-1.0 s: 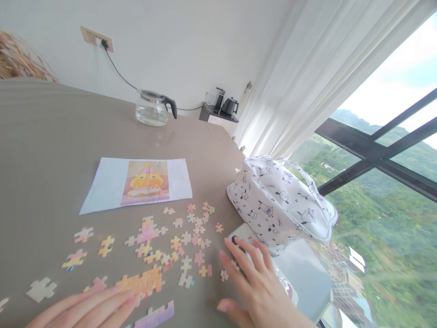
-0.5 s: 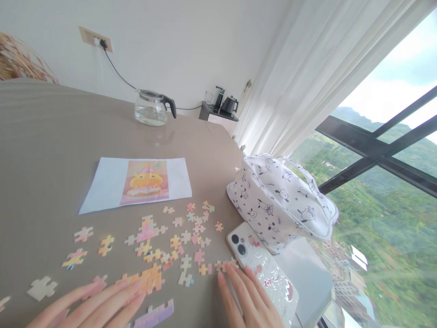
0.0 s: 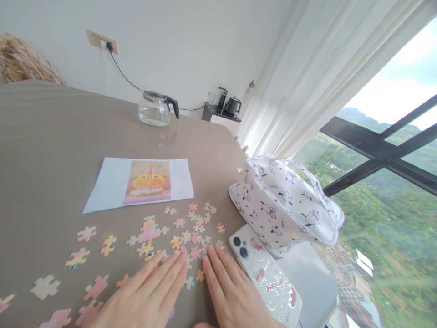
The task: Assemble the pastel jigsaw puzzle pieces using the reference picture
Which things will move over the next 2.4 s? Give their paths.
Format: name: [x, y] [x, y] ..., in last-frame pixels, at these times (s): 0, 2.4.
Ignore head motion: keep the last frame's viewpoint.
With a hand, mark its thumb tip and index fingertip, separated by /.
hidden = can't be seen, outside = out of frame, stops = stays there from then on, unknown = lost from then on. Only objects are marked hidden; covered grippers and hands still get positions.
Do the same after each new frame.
left hand: [169, 298]/[191, 269] [193, 257]/[176, 215]
right hand: [187, 327]/[202, 262] [207, 209]/[202, 204]

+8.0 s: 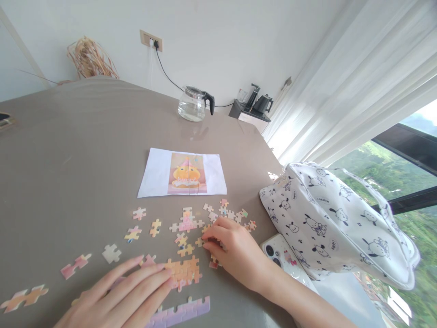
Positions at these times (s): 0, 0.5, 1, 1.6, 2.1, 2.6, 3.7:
right hand: [211, 243]/[204, 246] [216, 242]/[208, 245] [206, 250]/[187, 252] [198, 255]/[193, 258] [200, 257]/[194, 255] [200, 253]/[193, 252] [199, 244]/[198, 249]

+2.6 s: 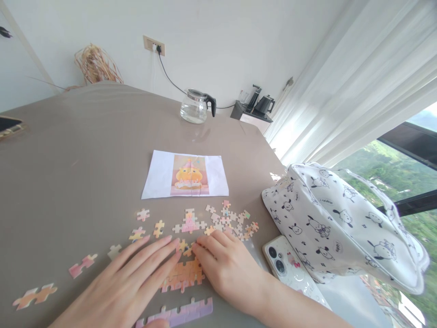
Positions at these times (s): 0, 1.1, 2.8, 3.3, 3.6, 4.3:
yellow puzzle piece with pale tip: [189, 251] [192, 252] [195, 242] stops
right hand: [202, 254]/[196, 253] [201, 245]/[200, 250] [190, 300]/[206, 285] [192, 280]/[195, 283] [185, 283]/[185, 277] [184, 288]/[182, 290]

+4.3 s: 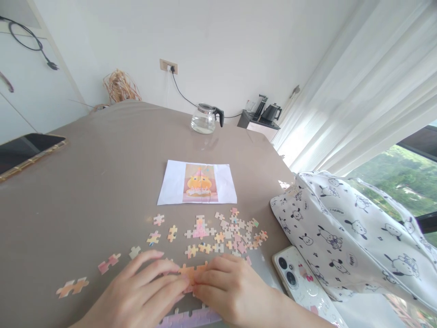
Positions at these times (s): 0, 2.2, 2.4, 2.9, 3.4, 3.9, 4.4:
left hand: [176, 286]/[191, 287] [144, 229]/[137, 240] [145, 230]/[137, 241] [152, 233]/[149, 241] [181, 235]/[180, 245] [179, 237]/[178, 248] [181, 236]/[178, 249]

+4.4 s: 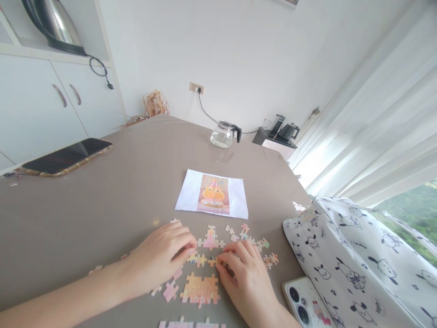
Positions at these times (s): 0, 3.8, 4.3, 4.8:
right hand: [225, 260]/[220, 266] [234, 266]/[224, 267] [242, 300]/[222, 268] [236, 326]/[228, 264]

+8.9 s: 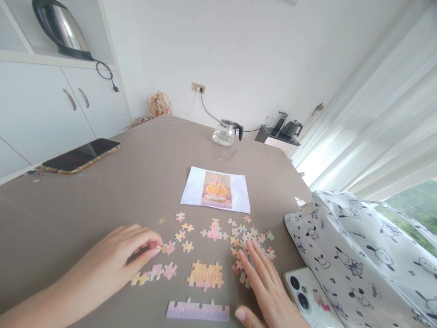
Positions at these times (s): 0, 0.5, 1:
orange and grey joined puzzle pieces: [154, 246] [168, 229] [167, 230]
left hand: [157, 245]/[154, 252] [165, 226]/[165, 229] [133, 274]/[141, 268]

